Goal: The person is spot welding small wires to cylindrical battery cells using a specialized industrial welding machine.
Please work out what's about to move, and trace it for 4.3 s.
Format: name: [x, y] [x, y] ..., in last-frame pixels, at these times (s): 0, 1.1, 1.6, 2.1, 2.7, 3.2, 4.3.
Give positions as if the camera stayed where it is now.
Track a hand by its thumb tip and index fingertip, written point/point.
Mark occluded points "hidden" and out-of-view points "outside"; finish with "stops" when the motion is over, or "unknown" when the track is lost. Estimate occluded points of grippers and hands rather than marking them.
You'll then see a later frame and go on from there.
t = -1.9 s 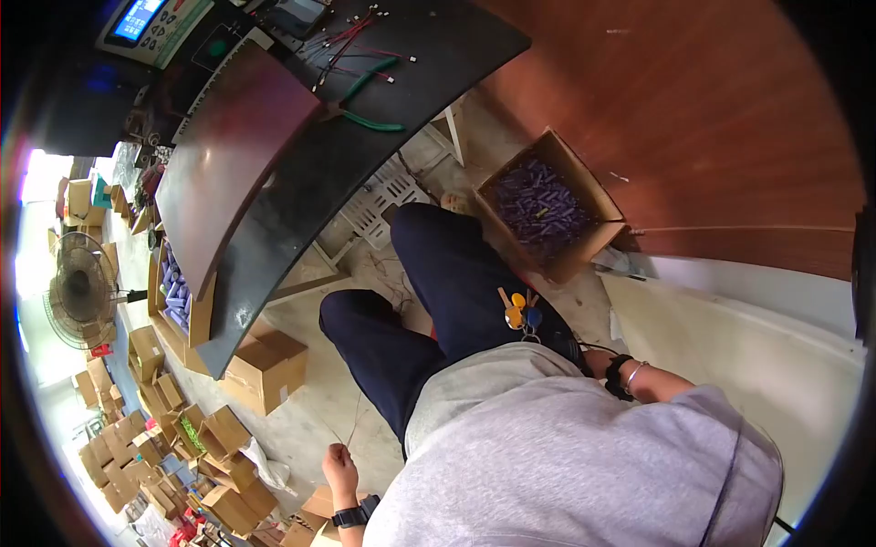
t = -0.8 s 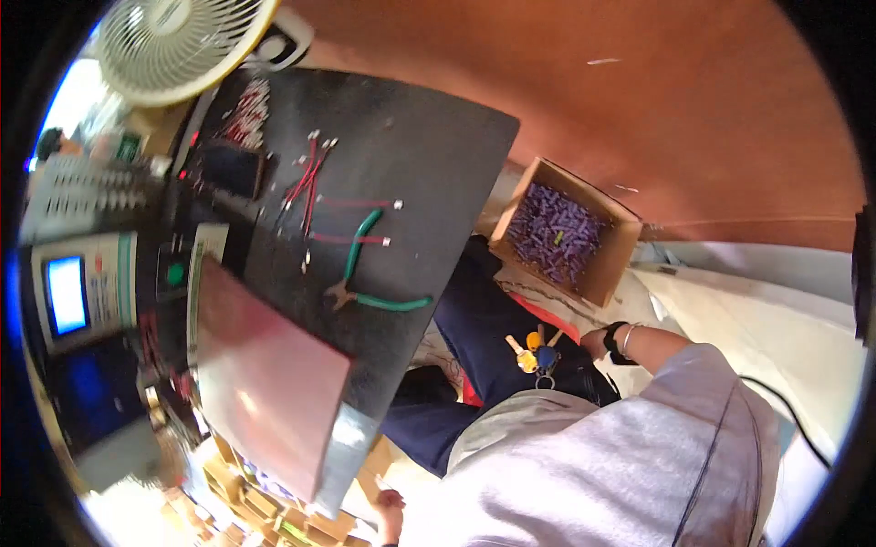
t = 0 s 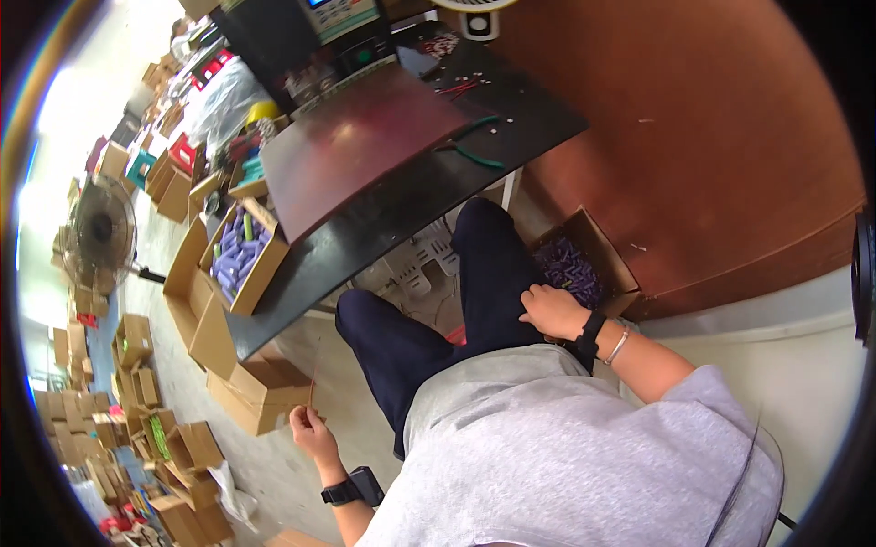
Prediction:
red and black connector wire: [312, 387] [339, 400] hidden hidden hidden [451, 209] [393, 169]
left hand: [305, 409]/[305, 408] [331, 423]/[330, 421] [326, 354]/[324, 349] [322, 369]/[319, 363] [254, 481]/[255, 481] [446, 214]/[444, 214] [421, 170]/[422, 167]
right hand: [525, 315]/[534, 303] [570, 363]/[575, 366] [555, 388]/[558, 396] [581, 426]/[588, 432] [502, 244]/[494, 239] [488, 222]/[462, 193] [491, 93]/[493, 97]

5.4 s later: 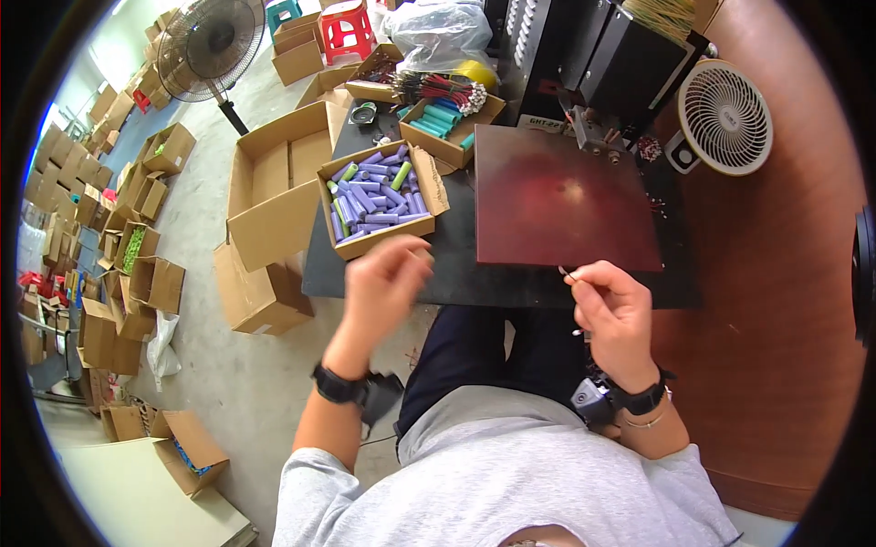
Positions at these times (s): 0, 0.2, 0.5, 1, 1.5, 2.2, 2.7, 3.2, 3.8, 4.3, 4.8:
red and black connector wire: [580, 301] [590, 288] [609, 283] [618, 270] [661, 315] hidden hidden hidden hidden hidden hidden
red and black connector wire: [654, 237] [654, 237] [654, 237] [654, 237] [654, 237] [654, 237] [654, 237] [650, 211] [684, 234] [640, 241] [664, 195]
purple cylindrical battery cell: hidden hidden hidden hidden hidden [351, 163] [500, 199] [519, 218] [597, 266] [579, 257] [556, 194]
left hand: [425, 263]/[426, 249] [364, 195]/[361, 192] [371, 186]/[367, 182] [365, 190]/[371, 182] [364, 173]/[367, 163] [343, 158]/[343, 147] [496, 189]/[487, 170] [522, 221]/[508, 200] [592, 263]/[593, 243] [578, 261]/[580, 241] [554, 206]/[558, 185]
right hand: [574, 287]/[569, 281] [591, 283]/[587, 276] [604, 273]/[603, 271] [630, 241]/[620, 238] [674, 293]/[667, 287] [590, 360]/[593, 353] [651, 243]/[655, 242] [635, 236]/[640, 237] [671, 271]/[673, 265] [616, 285]/[612, 265] [635, 232]/[632, 223]

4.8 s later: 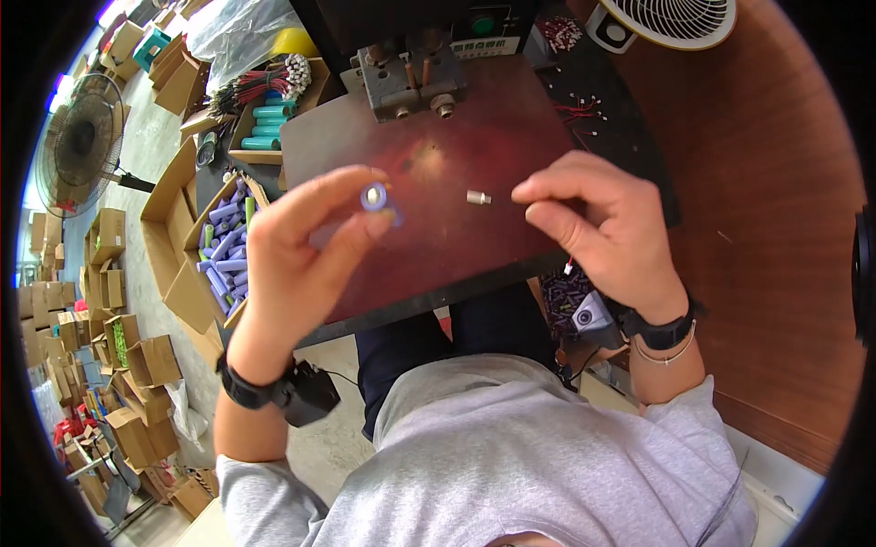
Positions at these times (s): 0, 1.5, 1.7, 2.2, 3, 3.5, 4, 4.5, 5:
red and black connector wire: [531, 209] hidden [496, 172] [469, 146] [473, 158] [469, 154] [475, 157] [475, 163] [482, 164]
purple cylindrical battery cell: [379, 204] [439, 139] [435, 151] [426, 142] [426, 136] [426, 136] [425, 133] [429, 131] [423, 136]
left hand: [381, 222]/[377, 187] [431, 160]/[423, 132] [436, 168]/[430, 138] [426, 162]/[421, 131] [428, 151]/[417, 134] stops

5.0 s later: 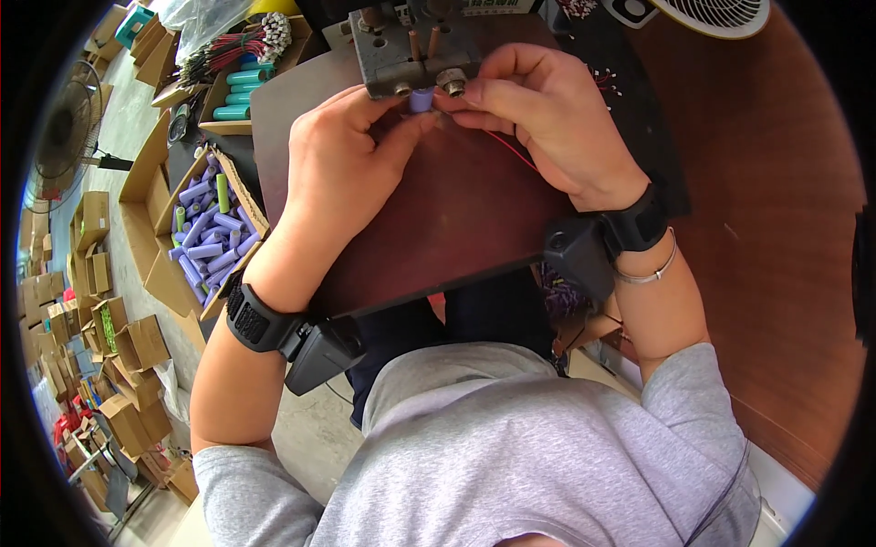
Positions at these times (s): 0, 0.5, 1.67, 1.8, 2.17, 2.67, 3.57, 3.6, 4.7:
red and black connector wire: [504, 142] [505, 144] [502, 138] [507, 138] [511, 143] [509, 146] [504, 147] [503, 145] [463, 166]
purple cylindrical battery cell: [420, 101] [420, 94] [422, 99] [422, 102] [426, 95] [425, 97] [421, 99] [421, 98] [392, 204]
left hand: [426, 122]/[417, 95] [425, 117]/[409, 93] [427, 121]/[423, 91] [427, 122]/[423, 93] [428, 125]/[412, 97] [428, 125]/[416, 92] [420, 124]/[414, 97] [420, 123]/[414, 96] [405, 188]/[400, 134]
right hand: [469, 89]/[470, 88] [466, 84]/[462, 86] [466, 91]/[458, 89] [466, 92]/[461, 92] [465, 91]/[464, 90] [466, 88]/[465, 87] [464, 99]/[457, 104] [464, 99]/[456, 103] [494, 208]/[504, 164]

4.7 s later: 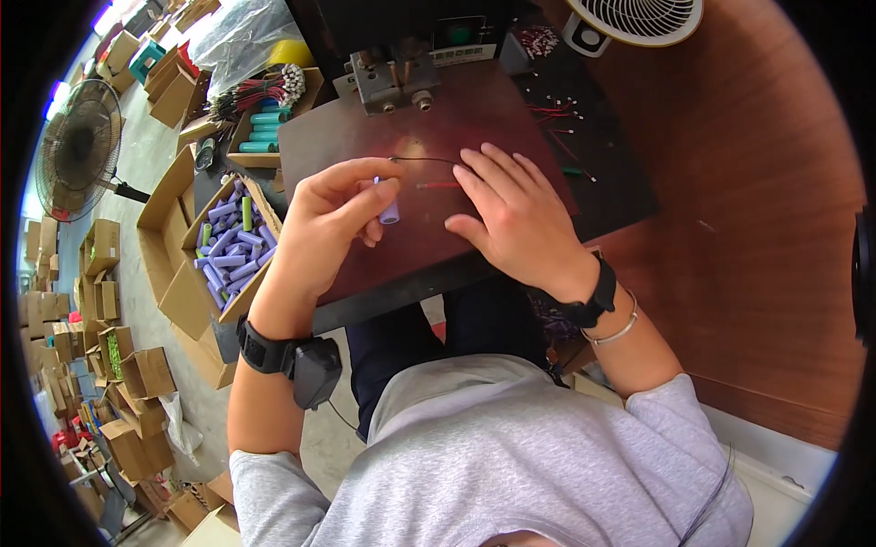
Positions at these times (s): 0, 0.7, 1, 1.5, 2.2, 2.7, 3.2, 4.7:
red and black connector wire: [441, 181] [446, 135] [439, 131] [456, 152] [461, 151] [466, 159] [465, 153] [458, 151]
purple cylindrical battery cell: [387, 205] [415, 150] [418, 157] [419, 160] [420, 137] [425, 139] [443, 125] [420, 145]
left hand: [396, 190]/[393, 156] [423, 155]/[411, 145] [417, 152]/[405, 142] [413, 152]/[402, 143] [415, 141]/[402, 134] [416, 149]/[404, 143] [419, 153]/[408, 138] [410, 157]/[400, 145]
right hand: [468, 213]/[471, 175] [472, 132]/[467, 122] [449, 123]/[451, 121] [447, 113]/[447, 118] [448, 109]/[450, 113] [450, 112]/[450, 117] [460, 107]/[457, 108] [449, 113]/[449, 118]

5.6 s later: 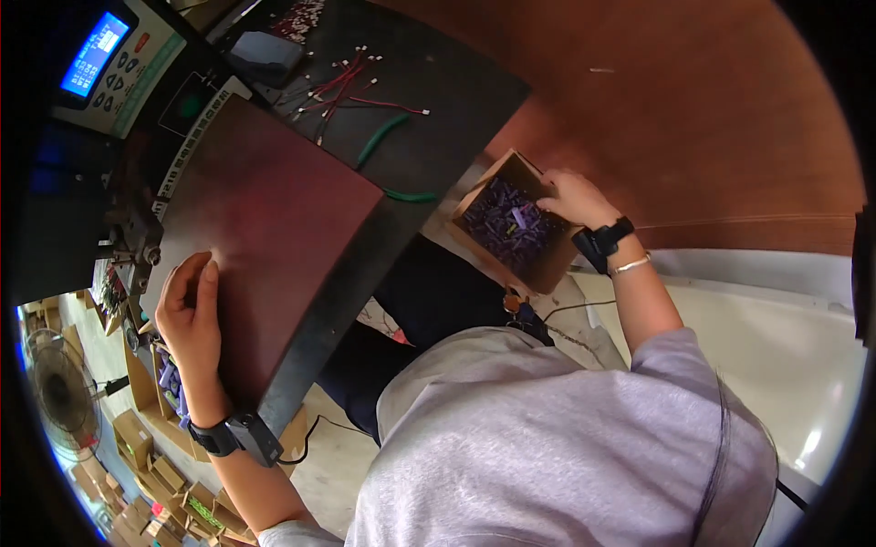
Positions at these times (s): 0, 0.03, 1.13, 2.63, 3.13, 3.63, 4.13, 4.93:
red and black connector wire: [387, 105] [387, 105] [401, 58] [305, 308] [219, 310] [184, 269] [191, 243] [216, 253]
purple cylindrical battery cell: hidden hidden hidden hidden [188, 363] [209, 286] [210, 243] [211, 242]
left hand: [208, 267]/[205, 254] [210, 267]/[207, 254] [222, 274]/[216, 265] [211, 385]/[204, 383] [160, 357]/[172, 333] [214, 287]/[199, 265] [224, 253]/[210, 239] [222, 248]/[212, 238]
right hand: [536, 203]/[539, 199] [536, 192]/[539, 187] [417, 59]/[422, 52] [352, 282]/[339, 280] [270, 281]/[264, 276] [219, 244]/[221, 234] [203, 233]/[209, 232] [209, 221]/[212, 223]

